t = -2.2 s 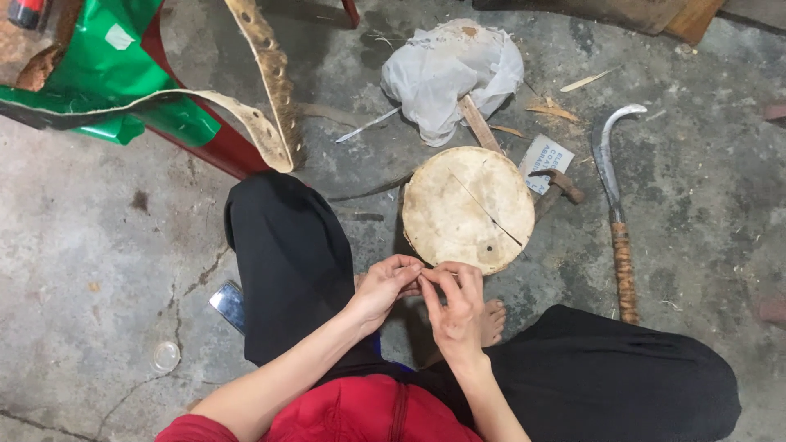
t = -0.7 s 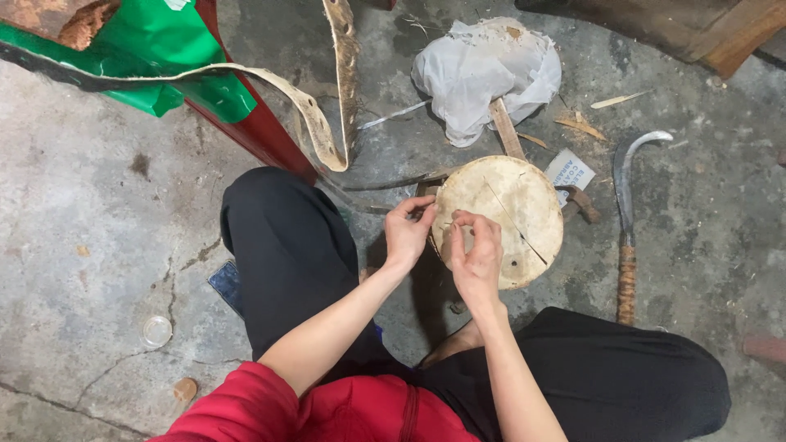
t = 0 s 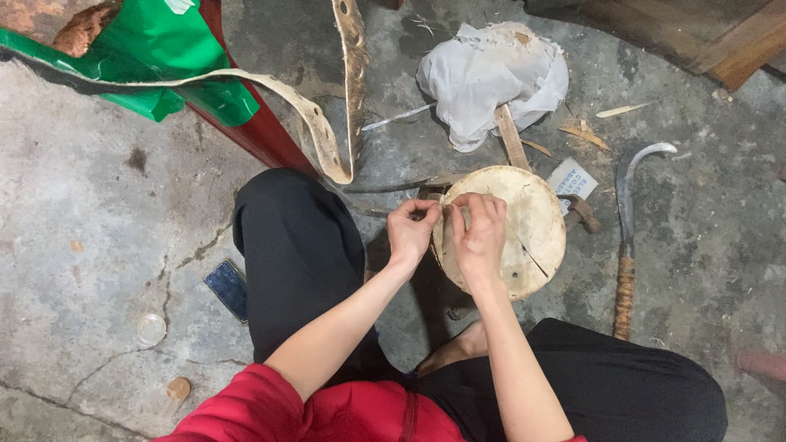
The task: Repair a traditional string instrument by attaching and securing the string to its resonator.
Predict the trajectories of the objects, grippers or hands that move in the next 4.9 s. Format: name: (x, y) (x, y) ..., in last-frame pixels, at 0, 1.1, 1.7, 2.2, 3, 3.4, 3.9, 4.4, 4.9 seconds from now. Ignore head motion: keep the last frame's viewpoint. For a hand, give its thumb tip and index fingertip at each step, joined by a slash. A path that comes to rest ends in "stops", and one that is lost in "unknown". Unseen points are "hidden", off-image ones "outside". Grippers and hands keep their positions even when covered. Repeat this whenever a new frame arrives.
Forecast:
claw hammer with wooden handle: (575, 214) (575, 214) (575, 214) (575, 214) (575, 214) (561, 232) (579, 266) (676, 339) (473, 293)
left hand: (438, 210)/(435, 204) (442, 213)/(436, 202) (440, 212)/(438, 203) (440, 211)/(442, 203) (438, 212)/(439, 212) (439, 217)/(438, 217) (446, 211)/(446, 212) (443, 216)/(441, 217) (445, 219)/(441, 221)
right hand: (455, 207)/(455, 207) (450, 203)/(451, 204) (448, 205)/(451, 204) (443, 207)/(449, 208) (620, 265)/(611, 258) (542, 286)/(537, 283) (555, 275)/(557, 282) (570, 382)/(580, 341) (458, 325)/(470, 332)

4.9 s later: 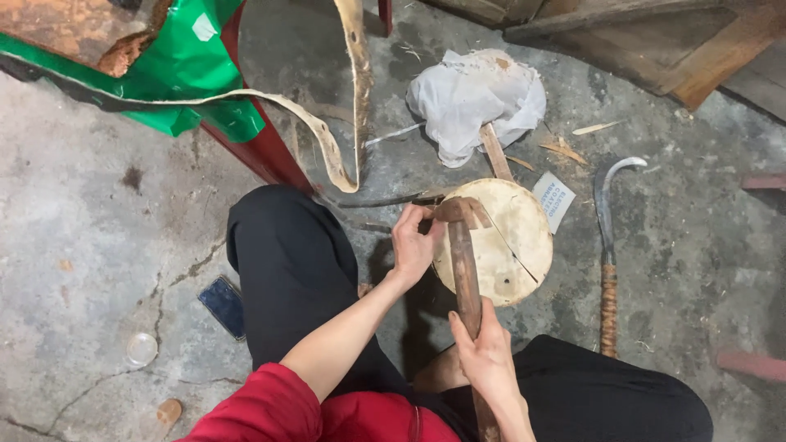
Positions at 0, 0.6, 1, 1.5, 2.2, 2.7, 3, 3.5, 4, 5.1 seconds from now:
claw hammer with wooden handle: (467, 280) (474, 277) (475, 277) (468, 278) (479, 277) (499, 279) (518, 282) (549, 273) (562, 225) (562, 225)
left hand: (437, 219)/(433, 220) (439, 220)/(437, 221) (439, 218)/(436, 222) (436, 221)/(434, 222) (439, 220)/(440, 219) (448, 225)/(438, 204) (447, 222)/(437, 202) (442, 223)/(432, 201) (444, 224)/(433, 206) (445, 227)/(429, 209)
right hand: (453, 315)/(465, 322) (460, 318)/(471, 310) (463, 319)/(470, 308) (457, 315)/(466, 307) (465, 317)/(469, 314) (480, 317)/(489, 321) (494, 319)/(501, 311) (540, 262)/(556, 270) (582, 210)/(591, 198) (462, 213)/(461, 209)

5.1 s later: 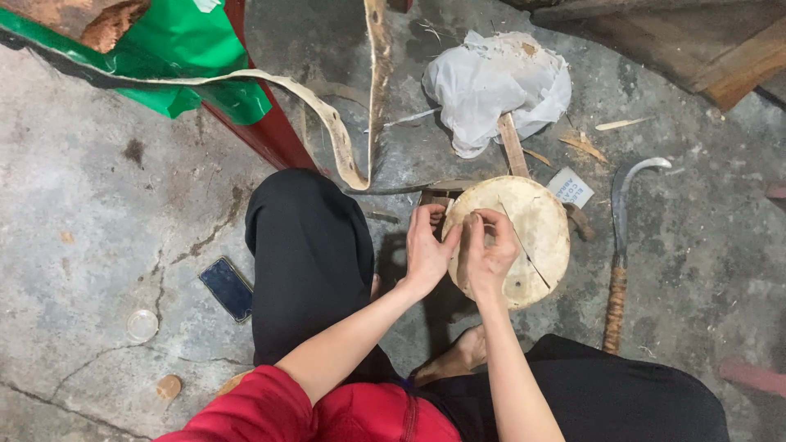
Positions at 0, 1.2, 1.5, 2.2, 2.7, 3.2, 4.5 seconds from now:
left hand: (457, 228)/(442, 207) (457, 223)/(456, 207) (455, 217)/(455, 207) (455, 214)/(456, 207) stops
right hand: (477, 215)/(476, 211) (575, 268)/(576, 269) (573, 266)/(574, 267) (570, 266)/(569, 267) (599, 272)/(601, 275) (473, 213)/(473, 210) (468, 203)/(467, 202)

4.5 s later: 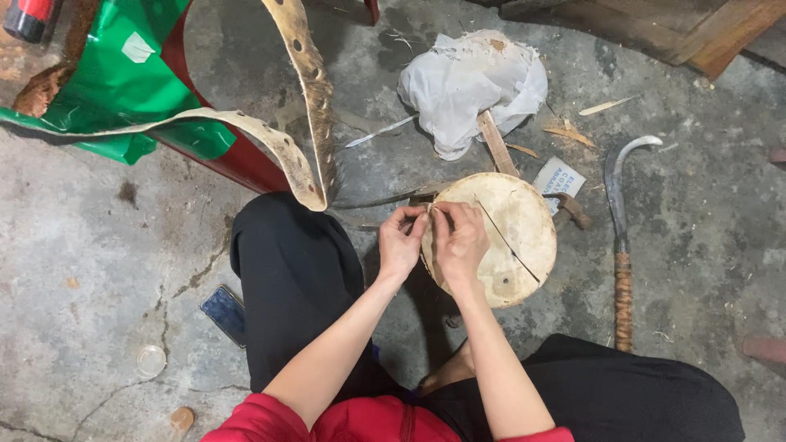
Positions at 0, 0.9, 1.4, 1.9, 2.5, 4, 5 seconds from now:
left hand: (427, 216)/(426, 211) (425, 213)/(426, 205) (435, 220)/(429, 206) (431, 218)/(428, 206) (437, 221)/(433, 209) (431, 216)/(433, 187) (428, 216)/(435, 196)
right hand: (434, 210)/(433, 209) (438, 205)/(438, 205) (437, 204)/(437, 206) (435, 206)/(434, 209) (440, 207)/(441, 209) (560, 259)/(555, 258) (566, 251)/(558, 252)

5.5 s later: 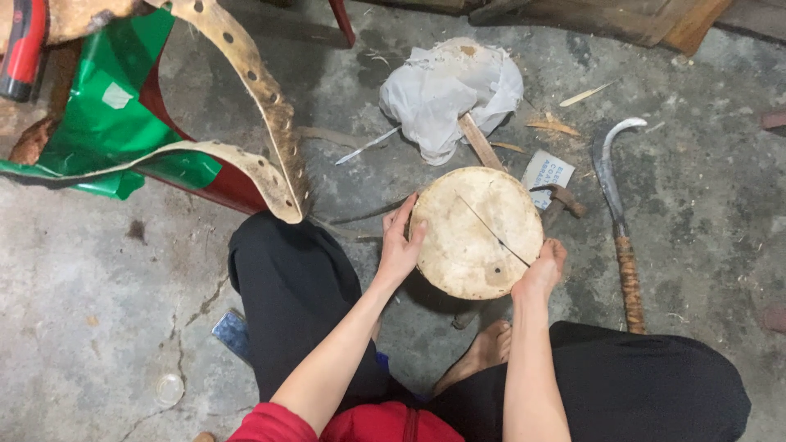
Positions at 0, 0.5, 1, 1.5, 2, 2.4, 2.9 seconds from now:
right hand: (549, 238)/(544, 238) (550, 239)/(545, 239) (584, 232)/(585, 234) (425, 212)/(426, 205) stops

